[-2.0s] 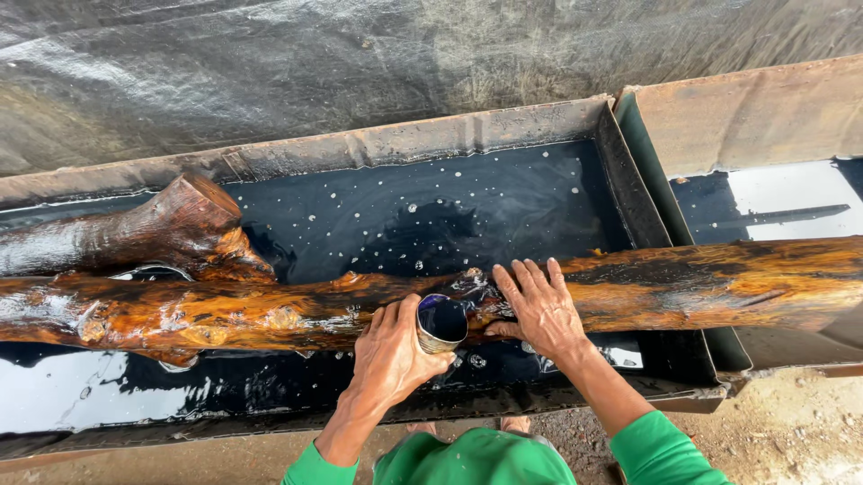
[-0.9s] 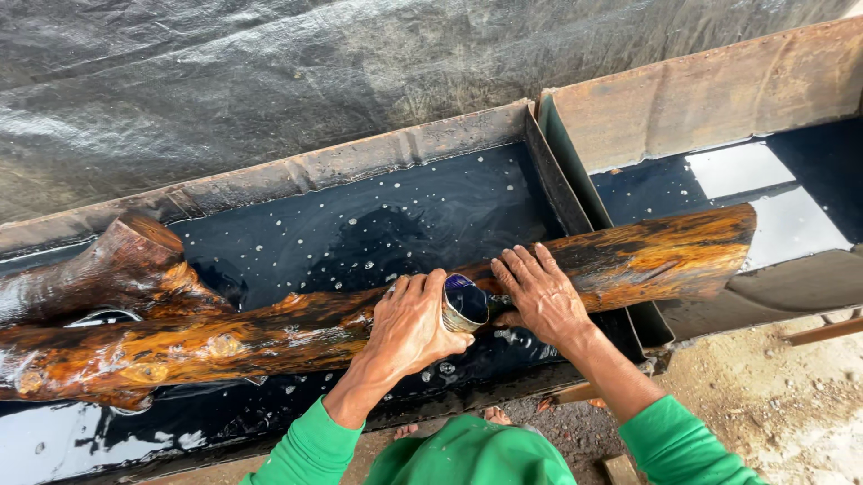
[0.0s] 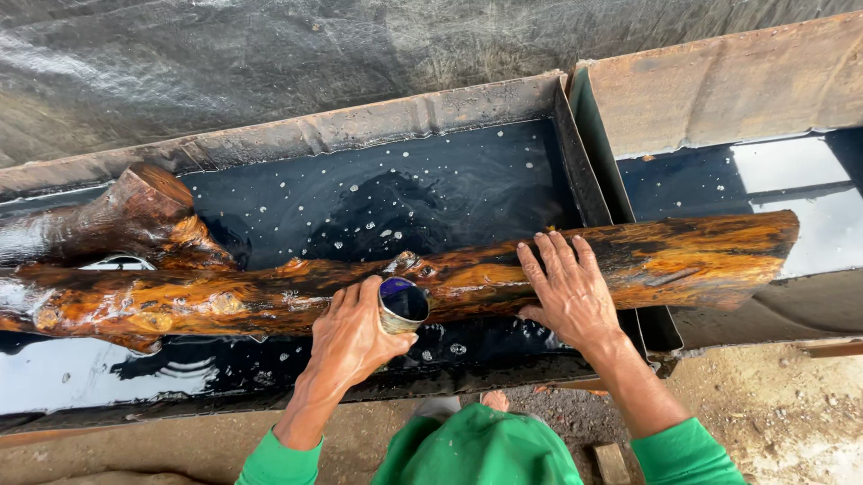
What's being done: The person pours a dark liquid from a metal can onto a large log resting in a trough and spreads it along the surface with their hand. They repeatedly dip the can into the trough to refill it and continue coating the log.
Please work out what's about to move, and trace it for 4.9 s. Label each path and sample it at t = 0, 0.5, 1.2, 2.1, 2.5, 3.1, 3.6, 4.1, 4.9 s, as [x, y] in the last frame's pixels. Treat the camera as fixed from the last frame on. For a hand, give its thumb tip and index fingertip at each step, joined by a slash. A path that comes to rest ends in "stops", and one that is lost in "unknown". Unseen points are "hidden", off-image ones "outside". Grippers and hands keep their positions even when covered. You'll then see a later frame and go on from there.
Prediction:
metal can with blue interior: [402, 306] [412, 324] [418, 322] [426, 323] [429, 321] [437, 313] [430, 315] [387, 224] [389, 237]
left hand: [408, 339]/[377, 283] [412, 362]/[388, 298] [429, 360]/[396, 295] [438, 354]/[402, 296] [441, 352]/[406, 293] [449, 344]/[419, 284] [447, 350]/[409, 284] [401, 264]/[364, 203] [410, 257]/[416, 221]
right hand: [518, 315]/[522, 240] [522, 334]/[523, 258] [521, 331]/[521, 261] [515, 335]/[511, 262] [513, 334]/[510, 262] [517, 332]/[512, 259] [517, 328]/[513, 256] [515, 331]/[514, 258] [527, 343]/[526, 265]

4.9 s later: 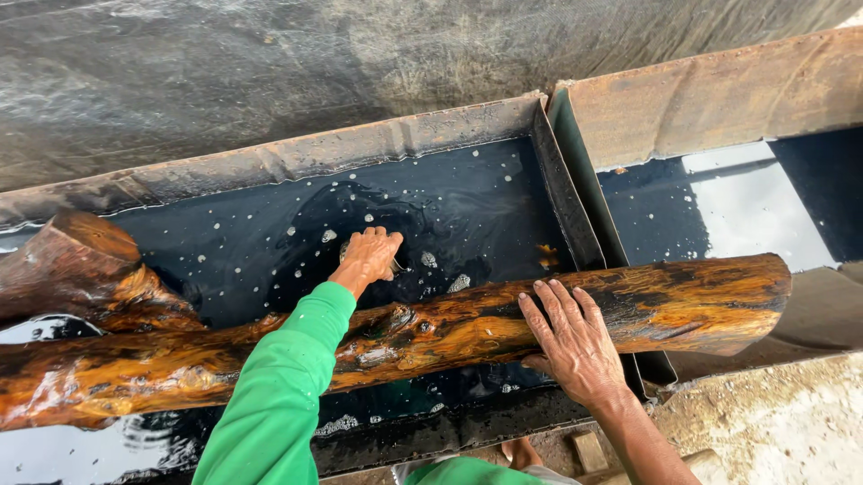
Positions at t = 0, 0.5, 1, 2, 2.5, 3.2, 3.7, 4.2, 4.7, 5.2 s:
metal can with blue interior: [369, 259] [394, 259] [379, 252] [505, 343] [558, 341] [553, 346] [562, 348] [559, 349] [567, 347] [542, 353]
left hand: [393, 278]/[397, 240] [404, 285]/[395, 265] [386, 271]/[371, 251] [508, 379]/[475, 360] [566, 383]/[522, 354] [565, 381]/[520, 356] [573, 385]/[527, 356] [573, 386]/[522, 362] [583, 380]/[531, 354] [557, 383]/[505, 364]
right hand: [524, 365]/[520, 291] [524, 364]/[521, 289] [524, 356]/[522, 287] [605, 332]/[622, 265] [601, 347]/[576, 253] [594, 343]/[557, 252] [589, 339]/[557, 250] stops

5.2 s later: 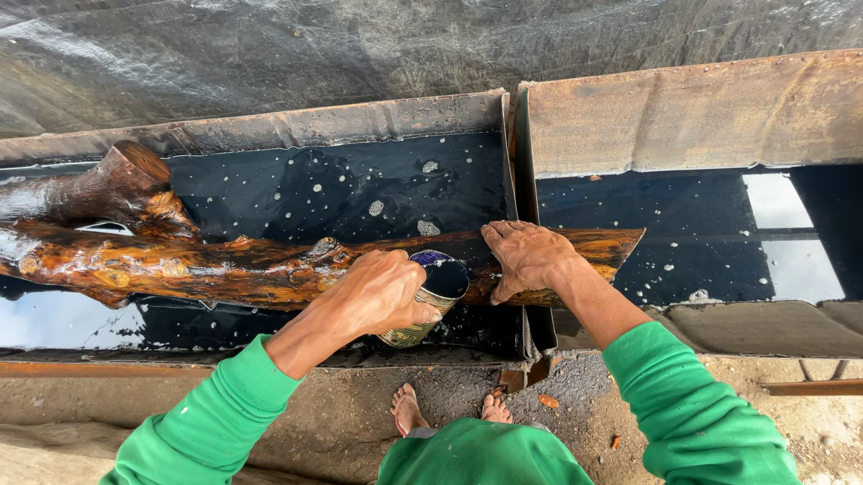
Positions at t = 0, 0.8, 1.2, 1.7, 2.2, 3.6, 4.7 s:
metal can with blue interior: [426, 294] [428, 293] [429, 292] [432, 292] [401, 295] [427, 294] [352, 291]
left hand: [433, 322]/[393, 297] [436, 319]/[394, 297] [436, 314]/[397, 295] [442, 313]/[402, 292] [414, 314]/[374, 295] [441, 312]/[412, 285] [367, 297]/[351, 274]

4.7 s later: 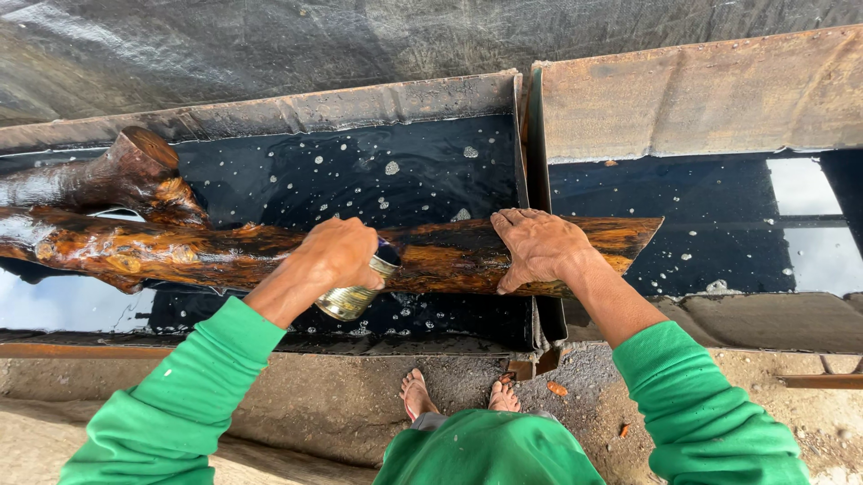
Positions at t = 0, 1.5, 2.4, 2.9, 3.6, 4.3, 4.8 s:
metal can with blue interior: [359, 279] [466, 264] [436, 247] [421, 244] [292, 203] [350, 199] [372, 209]
left hand: [374, 285]/[358, 262] [459, 280]/[467, 253] [458, 291]/[471, 259] [446, 276]/[462, 243] [308, 232]/[279, 225] [343, 218]/[347, 197] [369, 228]/[370, 213]
right hand: [503, 297]/[497, 215] [502, 300]/[498, 237] [505, 300]/[499, 223] [506, 296]/[496, 220] [509, 293]/[504, 212] [516, 274]/[545, 221] [511, 263]/[550, 222]

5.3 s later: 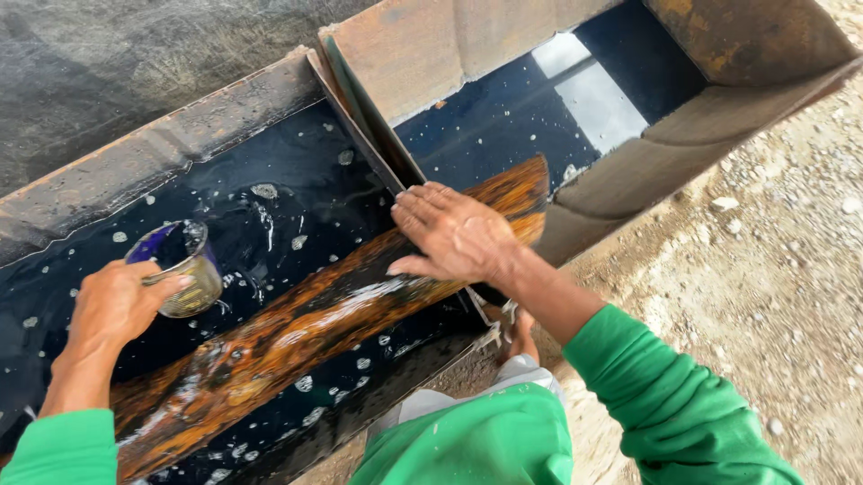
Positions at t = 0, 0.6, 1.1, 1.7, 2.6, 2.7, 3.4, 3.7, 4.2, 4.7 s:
metal can with blue interior: [181, 269] [281, 264] [382, 247] [468, 271] [550, 266] [546, 270] [525, 314] [530, 325] [536, 284] [527, 334]
left hand: [200, 271]/[174, 266] [294, 271]/[262, 312] [410, 256]/[381, 274] [498, 280]/[465, 290] [582, 277]/[538, 292] [577, 282]/[534, 296] [551, 314]/[514, 339] [555, 323]/[520, 350] [558, 282]/[522, 303] [550, 326]/[516, 356]
right hand: [392, 269]/[398, 206] [478, 277]/[432, 232] [476, 252]/[444, 225] [475, 167]/[447, 213] [462, 181]/[412, 209] [463, 183]/[414, 211] [463, 202]/[421, 226] [466, 193]/[414, 218] [475, 178]/[411, 216] [472, 184]/[409, 220]

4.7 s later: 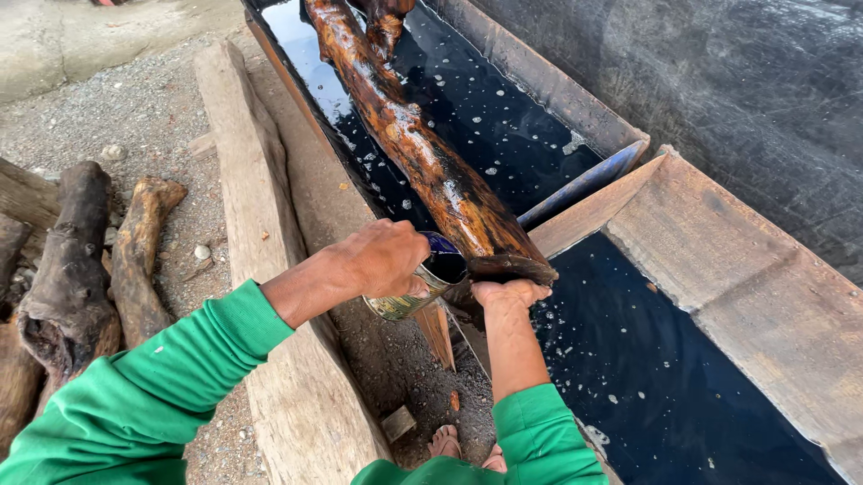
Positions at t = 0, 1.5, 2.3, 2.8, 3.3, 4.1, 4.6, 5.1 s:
metal can with blue interior: [418, 276] [420, 278] [448, 281] [469, 292] [388, 322] outside [255, 482] [252, 333]
left hand: [423, 296]/[403, 267] [439, 292]/[426, 258] [469, 296]/[456, 254] [487, 307]/[475, 269] [386, 348]/[371, 340] outside [265, 457]/[247, 482] [265, 330]/[253, 335]
right hand: [560, 284]/[523, 236] [538, 288]/[515, 266] [542, 253]/[512, 231] [543, 261]/[524, 239] [584, 240]/[565, 239] [513, 238]/[535, 216] [540, 235]/[567, 224] [478, 210]/[527, 181]

